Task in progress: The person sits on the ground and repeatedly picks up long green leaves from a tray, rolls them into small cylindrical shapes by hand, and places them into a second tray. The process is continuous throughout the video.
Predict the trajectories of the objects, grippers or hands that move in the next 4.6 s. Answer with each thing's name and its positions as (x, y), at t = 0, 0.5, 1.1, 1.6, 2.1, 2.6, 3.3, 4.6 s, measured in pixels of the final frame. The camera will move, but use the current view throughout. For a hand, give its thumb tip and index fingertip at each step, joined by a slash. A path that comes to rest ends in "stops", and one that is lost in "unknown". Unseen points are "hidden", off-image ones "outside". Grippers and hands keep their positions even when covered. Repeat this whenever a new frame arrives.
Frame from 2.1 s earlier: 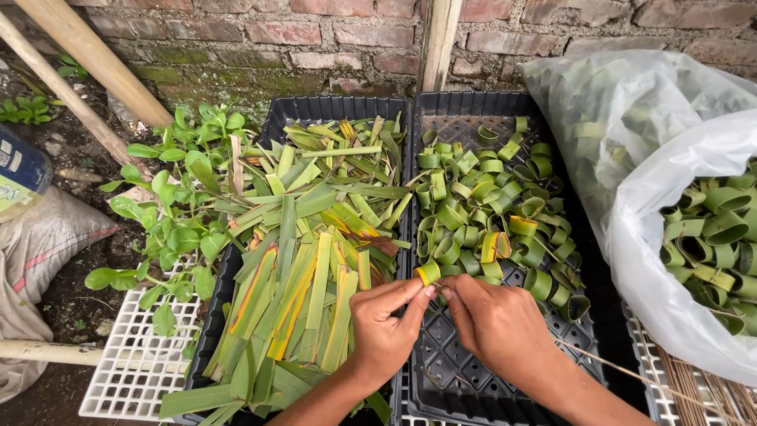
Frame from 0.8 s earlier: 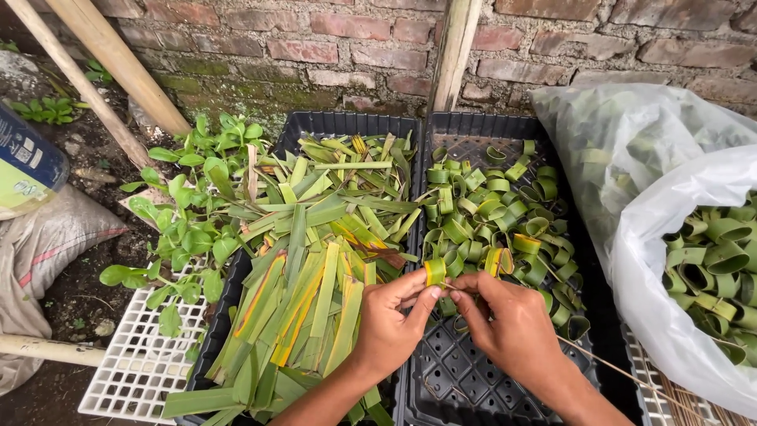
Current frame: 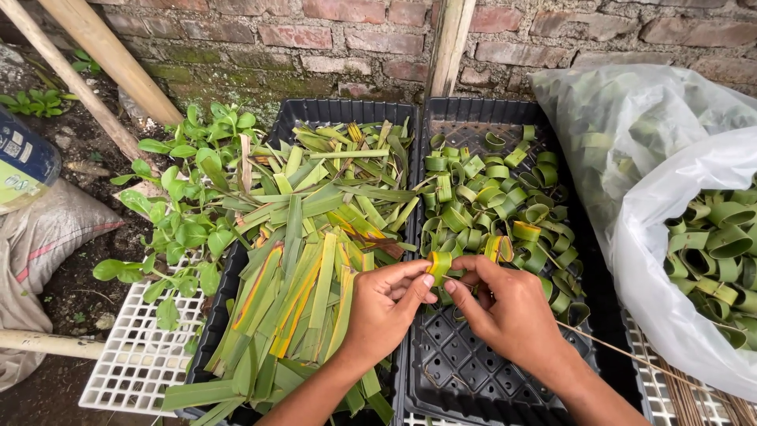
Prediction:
yellow-edged green leaf ring: (440, 266) (399, 246) (486, 326) (476, 291) (469, 271) (465, 277) (466, 281) (470, 298)
thin brown stick: (574, 330) (565, 344) outside (640, 361) (614, 331) (613, 329) (608, 337) (612, 321)
left hand: (431, 280)/(434, 262) (390, 269)/(391, 258) (487, 359)/(485, 324) (468, 299)/(474, 286) (466, 293)/(464, 268) (464, 296)/(466, 275) (460, 303)/(466, 278) (463, 316)/(477, 293)
right hand: (450, 287)/(454, 268) (422, 282)/(413, 271) (501, 351)/(503, 336) (487, 305)/(488, 301) (478, 285)/(479, 285) (481, 294)/(482, 291) (470, 303)/(467, 291) (482, 315)/(483, 310)

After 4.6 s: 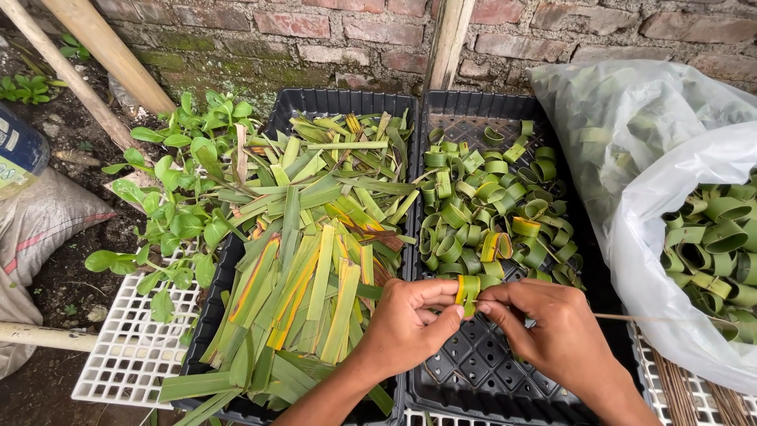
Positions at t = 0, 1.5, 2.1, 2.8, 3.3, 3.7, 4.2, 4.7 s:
yellow-edged green leaf ring: (467, 292) (509, 334) (495, 230) (494, 171) stops
pale yellow-green leaf strip: (342, 308) (342, 308) (342, 308) (329, 293) (376, 242) (422, 259) (422, 267) (433, 275)
thin brown stick: (609, 316) hidden (558, 380) (537, 326) (553, 320) (573, 330) (563, 330) (569, 333)
left hand: (462, 310)/(476, 287) (498, 369)/(496, 383) (487, 257)/(497, 255) (333, 293)/(330, 279) (377, 238)/(372, 236) (415, 246)/(416, 233) (416, 261)/(415, 233) (427, 279)/(431, 246)
right hand: (480, 309)/(481, 304) (572, 407)/(556, 391) (572, 389)/(553, 390) (425, 290)/(418, 288) (431, 275)/(425, 261) (438, 291)/(423, 290) (436, 306)/(419, 298) (436, 296)/(442, 258)

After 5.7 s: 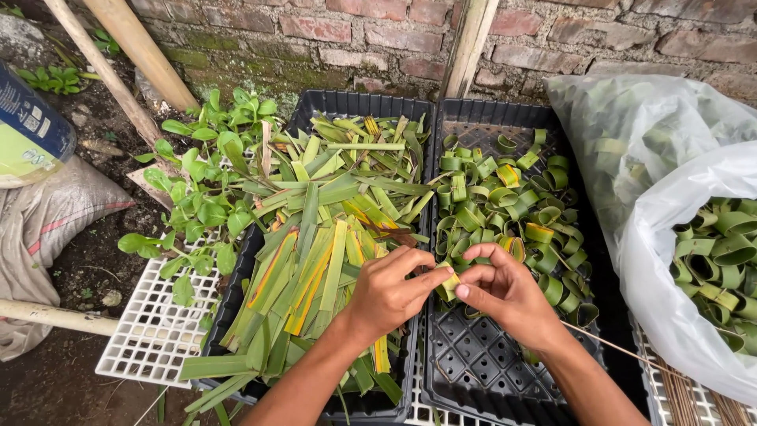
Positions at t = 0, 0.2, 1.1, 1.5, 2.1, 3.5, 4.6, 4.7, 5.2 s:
pale yellow-green leaf strip: (447, 282) (449, 282) (454, 264) (453, 263) (465, 265) (463, 263) (429, 253) (440, 263) (429, 253)
left hand: (439, 270)/(448, 268) (443, 270)/(449, 267) (457, 281)/(458, 265) (458, 282)/(458, 265) (465, 280)/(470, 272) (460, 274)/(462, 271) (430, 259)/(443, 253) (444, 271)/(455, 268) (434, 261)/(446, 253)
right hand: (458, 290)/(461, 262) (458, 290)/(463, 262) (461, 285)/(475, 270) (466, 277)/(465, 264) (471, 270)/(468, 261) (467, 273)/(466, 265) (446, 284)/(457, 237) (441, 291)/(452, 239) (448, 285)/(455, 236)

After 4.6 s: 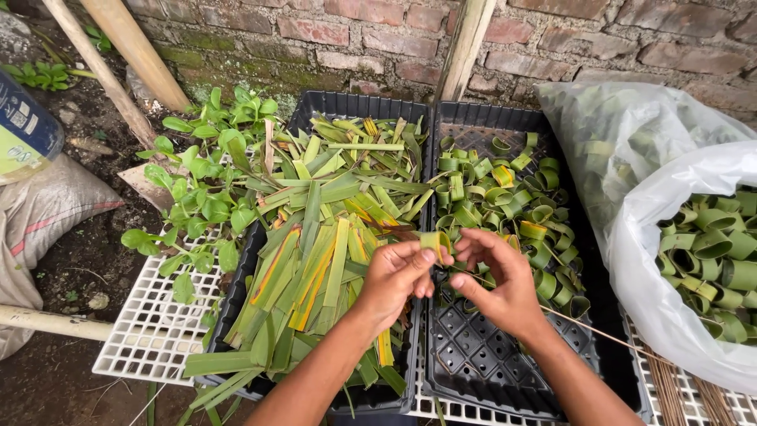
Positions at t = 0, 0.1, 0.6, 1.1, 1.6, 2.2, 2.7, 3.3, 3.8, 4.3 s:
pale yellow-green leaf strip: (434, 245) (444, 255) (434, 245) (396, 224) (428, 246) (442, 255) (445, 259) (449, 267) (456, 258) (454, 253)
thin brown stick: (580, 323) (579, 323) (584, 323) (552, 310) (569, 311) (569, 311) (569, 329) (563, 339) (565, 343) (571, 297)
left hand: (434, 251)/(446, 246) (448, 263)/(457, 260) (438, 253)/(449, 246) (401, 234)/(409, 225) (433, 258)/(441, 239) (447, 271)/(453, 254) (448, 275)/(453, 252) (443, 275)/(451, 263) (448, 266)/(465, 254) (449, 267)/(459, 244)
right hand: (449, 275)/(459, 230) (444, 282)/(455, 232) (451, 276)/(457, 230) (467, 267)/(449, 255) (477, 273)/(465, 254) (463, 277)/(461, 269) (460, 279)/(464, 275) (456, 282)/(457, 280) (462, 272)/(458, 272) (471, 260)/(468, 266)

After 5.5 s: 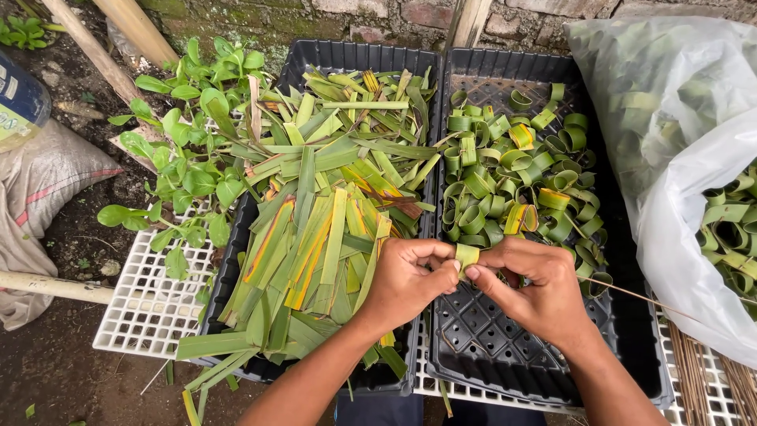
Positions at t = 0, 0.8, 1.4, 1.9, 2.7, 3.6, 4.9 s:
pale yellow-green leaf strip: (466, 257) (458, 255) (458, 252) (432, 233) (438, 253) (480, 242) (508, 183)
thin brown stick: (598, 283) (606, 291) (604, 299) (595, 297) (642, 321) (607, 352) (567, 329)
left hand: (464, 270)/(467, 260) (451, 262)/(468, 258) (461, 269)/(468, 260) (438, 247)/(441, 237) (446, 274)/(451, 267) (488, 254)/(496, 262) (335, 252)/(328, 229)
right hand: (470, 262)/(470, 269) (476, 260)/(471, 262) (472, 265)/(470, 266) (483, 263)/(471, 253) (512, 292)/(511, 285) (553, 320)/(537, 333) (438, 299)/(432, 288)

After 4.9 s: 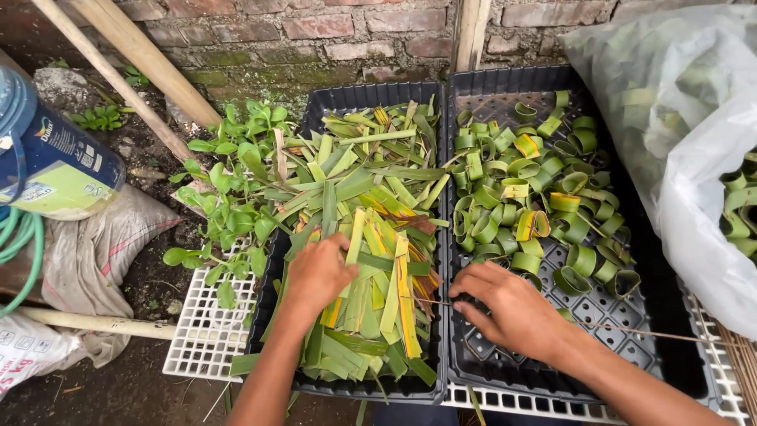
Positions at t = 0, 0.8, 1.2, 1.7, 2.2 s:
left hand: (358, 270)/(351, 250) (368, 323)/(351, 293) (318, 294)/(325, 260) (313, 291)/(314, 257) (359, 299)/(355, 289)

